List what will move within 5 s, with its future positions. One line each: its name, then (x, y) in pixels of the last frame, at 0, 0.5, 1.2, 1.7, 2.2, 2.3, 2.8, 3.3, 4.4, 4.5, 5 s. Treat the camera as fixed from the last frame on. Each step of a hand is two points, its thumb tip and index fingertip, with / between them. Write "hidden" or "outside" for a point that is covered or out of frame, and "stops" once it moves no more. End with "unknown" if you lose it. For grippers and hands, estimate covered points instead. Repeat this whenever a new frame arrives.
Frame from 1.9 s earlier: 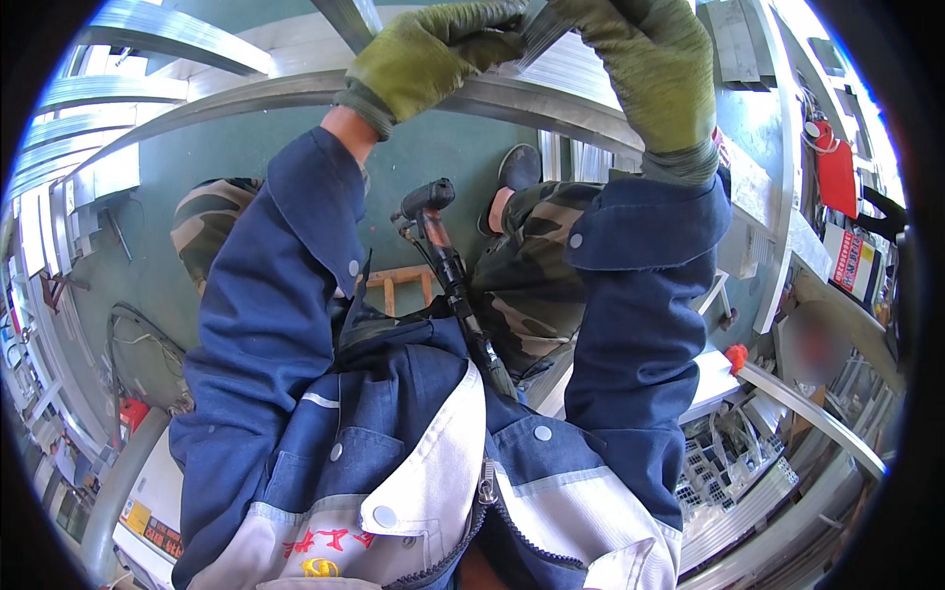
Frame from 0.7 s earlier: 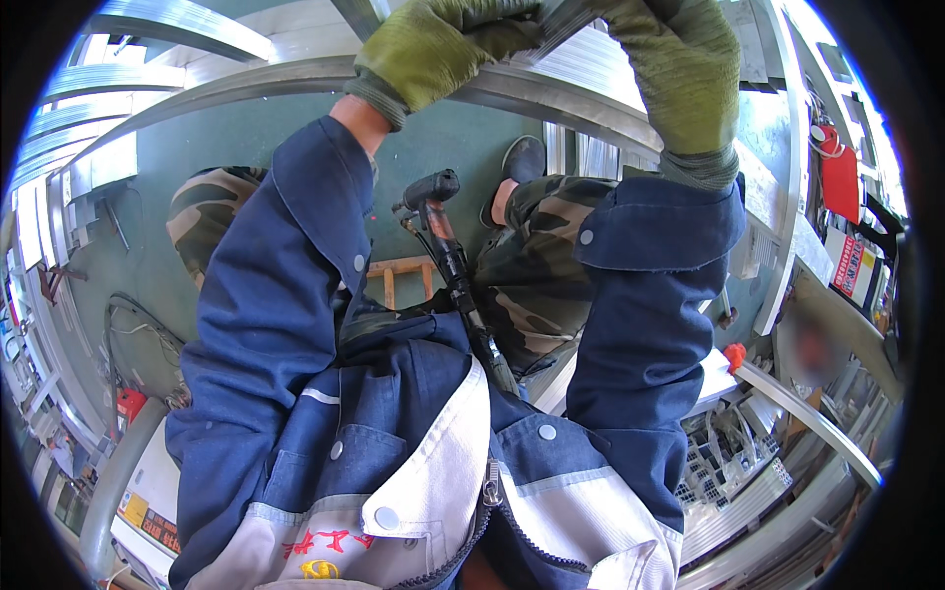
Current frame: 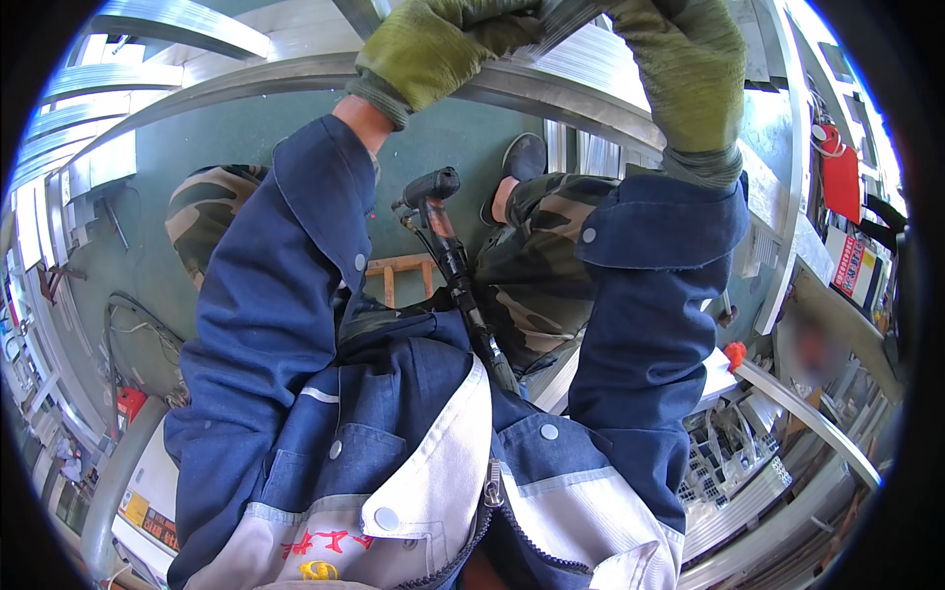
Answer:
ribbed aluminium square tube: (567, 19) (569, 21) (571, 20) (569, 21) (568, 21) (569, 21) (561, 23) (572, 12) (583, 5) stops
left hand: (508, 40)/(529, 3) (511, 40)/(533, 1) (516, 38)/(535, 3) (518, 37)/(539, 2) (515, 42)/(538, 3) (516, 42)/(539, 4) (532, 8)/outside (575, 43)/(564, 22) (544, 34)/(562, 13) (551, 34)/(568, 15) (552, 37)/(569, 13)
right hand: outside outside outside outside outside outside outside outside (689, 95)/(676, 58) (592, 143)/(585, 115) (426, 212)/(447, 217)

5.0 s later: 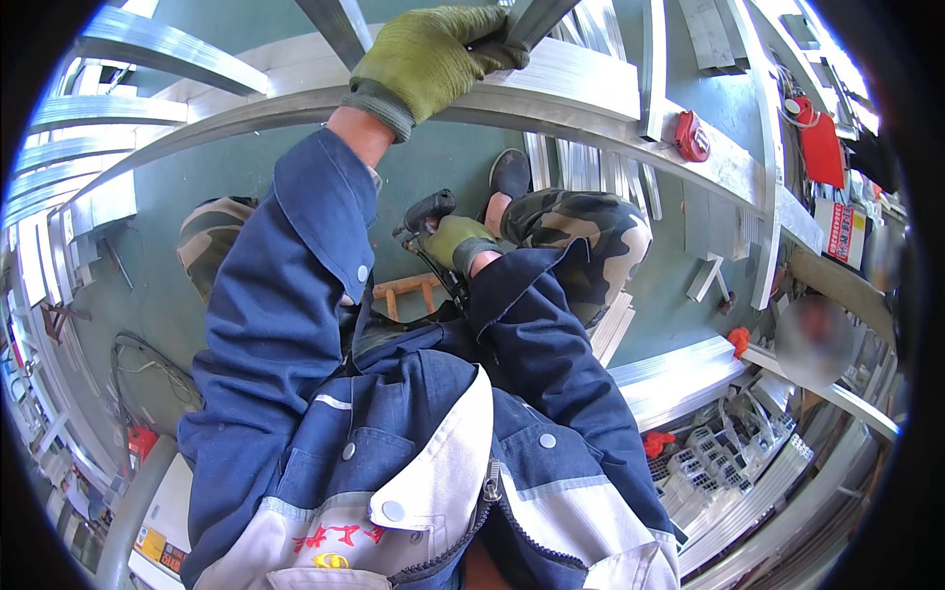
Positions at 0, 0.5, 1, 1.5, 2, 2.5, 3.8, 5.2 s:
handheld laser welding gun: (431, 223) (424, 219) (476, 205) (626, 238) (648, 175) (642, 167) (645, 166) (645, 217)
ribbed aluminium square tube: (539, 18) (526, 28) (531, 12) outside outside outside outside outside
left hand: (514, 55)/(527, 30) (512, 54)/(523, 36) (504, 59)/(502, 23) (498, 65)/(502, 32) (476, 66)/(488, 32) (481, 68)/(494, 34) (471, 71)/(491, 40) (485, 65)/(497, 36)
right hand: (420, 233)/(441, 236) (411, 217)/(420, 229) (473, 211)/(463, 207) (638, 267)/(599, 255) (634, 203)/(606, 182) (624, 196)/(591, 181) (620, 192)/(593, 161) (611, 250)/(597, 222)

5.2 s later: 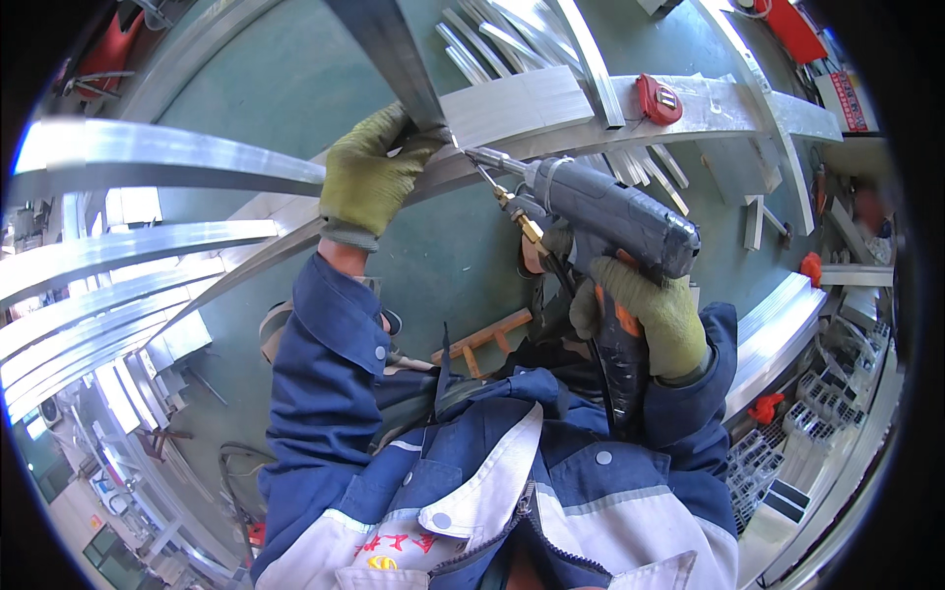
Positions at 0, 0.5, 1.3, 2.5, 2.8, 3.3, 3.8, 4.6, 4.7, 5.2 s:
handheld laser welding gun: (601, 229) (527, 262) (433, 265) (425, 269) (425, 271) (436, 278) (460, 289) (503, 261) (503, 261) (490, 278)
ribbed aluminium square tube: (384, 47) (438, 24) outside (433, 10) (435, 13) (455, 12) (446, 7) (422, 10) (234, 23) (234, 23)
left hand: (434, 141)/(431, 110) (458, 97)/(435, 39) (467, 98)/(459, 46) (464, 113)/(473, 62) (452, 82)/(466, 49) (456, 66)/(471, 36) (471, 62)/(474, 23) (437, 93)/(404, 42) (416, 120)/(370, 65) (596, 80)/(562, 47)
right hand: (595, 266)/(583, 242) (517, 318)/(511, 282) (436, 325)/(466, 221) (416, 335)/(470, 220) (413, 342)/(469, 223) (442, 345)/(476, 233) (466, 349)/(489, 249) (496, 289)/(505, 267) (494, 283)/(501, 269) (489, 295)/(493, 287)

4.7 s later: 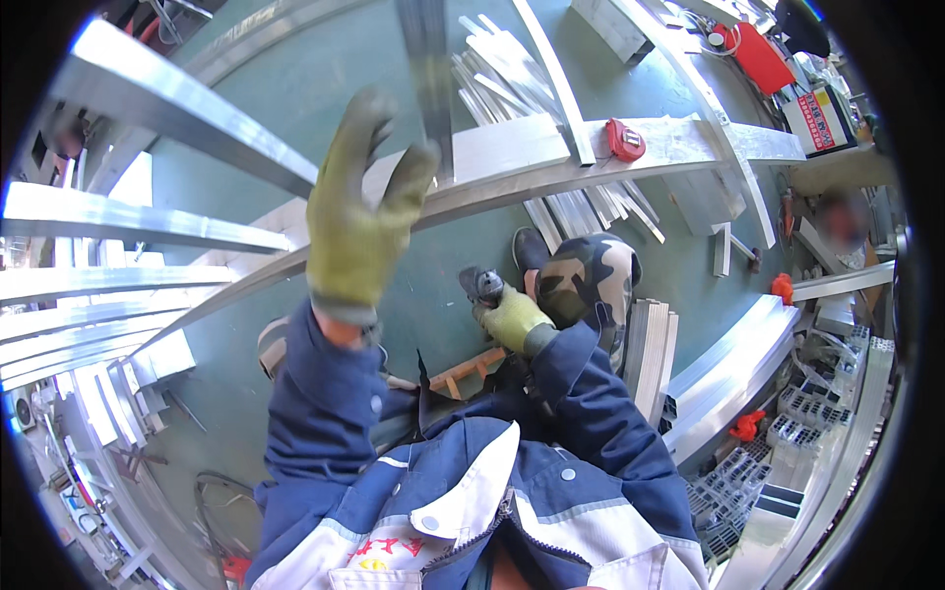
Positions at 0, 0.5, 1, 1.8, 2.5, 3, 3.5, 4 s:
handheld laser welding gun: (484, 291) (469, 312) hidden hidden (518, 297) stops
ribbed aluminium square tube: (555, 71) (555, 71) (555, 71) (533, 34) (569, 45) (540, 49) (579, 14) (554, 36)
left hand: (425, 150)/(391, 104) (566, 123)/(538, 95) (565, 109)/(529, 103) (553, 86)/(525, 77) (558, 113)/(539, 64) (545, 162)/(534, 116) (547, 116)/(539, 86) (539, 117)/(528, 93)
right hand: (477, 309)/(483, 298) (471, 323)/(474, 317) (490, 324)/(491, 317) (492, 309)/(496, 298) (566, 174)/(557, 132) (534, 193)/(522, 166) (537, 147)/(524, 127) (528, 150)/(514, 130)

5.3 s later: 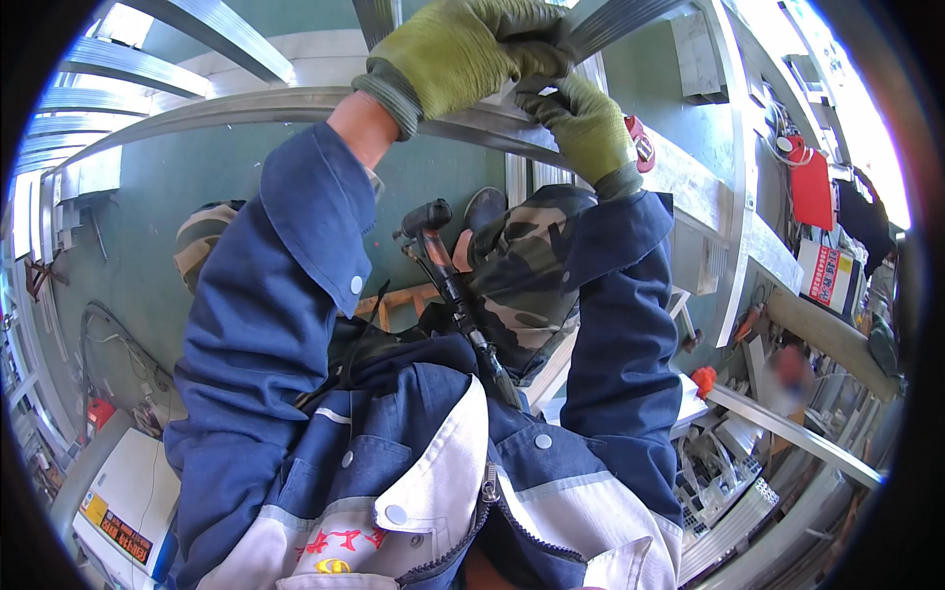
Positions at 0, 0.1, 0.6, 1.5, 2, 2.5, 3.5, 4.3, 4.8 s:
handheld laser welding gun: (433, 243) (433, 243) (433, 243) (433, 243) (433, 243) (433, 243) (411, 216) (577, 267) (634, 213)
ribbed aluminium square tube: (620, 19) (621, 22) (613, 22) (657, 7) (635, 21) (607, 31) (574, 5) outside outside
left hand: (551, 71)/(565, 36) (550, 70)/(564, 34) (552, 66)/(566, 30) (565, 60)/(582, 36) (560, 60)/(575, 35) (558, 62)/(574, 34) (529, 67)/(542, 31) (521, 67)/(533, 30) (509, 64)/(525, 23)
right hand: (527, 102)/(526, 76) (528, 102)/(528, 76) (528, 101)/(526, 76) (536, 100)/(533, 87) (550, 109)/(552, 74) (466, 228)/(466, 213) (397, 223)/(403, 228) (587, 298)/(561, 278) (647, 233)/(610, 214)

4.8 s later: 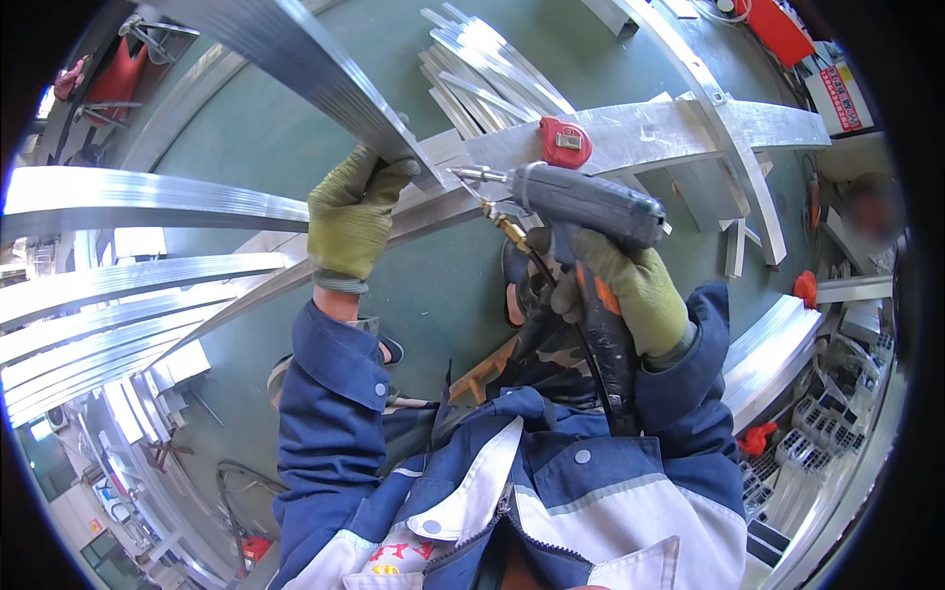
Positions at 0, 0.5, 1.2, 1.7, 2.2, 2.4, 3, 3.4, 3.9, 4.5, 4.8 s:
handheld laser welding gun: (573, 218) (557, 211) (596, 195) (567, 207) (557, 215) (555, 214) (552, 217) (553, 218) (554, 224) (560, 237) (568, 251)
ribbed aluminium square tube: (303, 62) (345, 73) outside (407, 17) (287, 45) (273, 38) (292, 49) (297, 53) (303, 57) (320, 60) (349, 64)
left hand: (406, 169)/(392, 128) (400, 181)/(401, 142) (453, 139)/(435, 107) (424, 170)/(413, 133) (410, 169)/(400, 133) (410, 168)/(396, 130) (408, 170)/(394, 130) (407, 169)/(397, 135) (405, 172)/(387, 130) (408, 167)/(400, 132) (410, 168)/(402, 133)
right hand: (588, 232)/(562, 229) (569, 227)/(550, 219) (588, 198)/(592, 225) (579, 222)/(558, 219) (559, 232)/(541, 220) (557, 231)/(536, 221) (549, 237)/(531, 220) (549, 236)/(531, 225) (552, 243)/(532, 227) (558, 255)/(538, 233) (562, 273)/(544, 259)

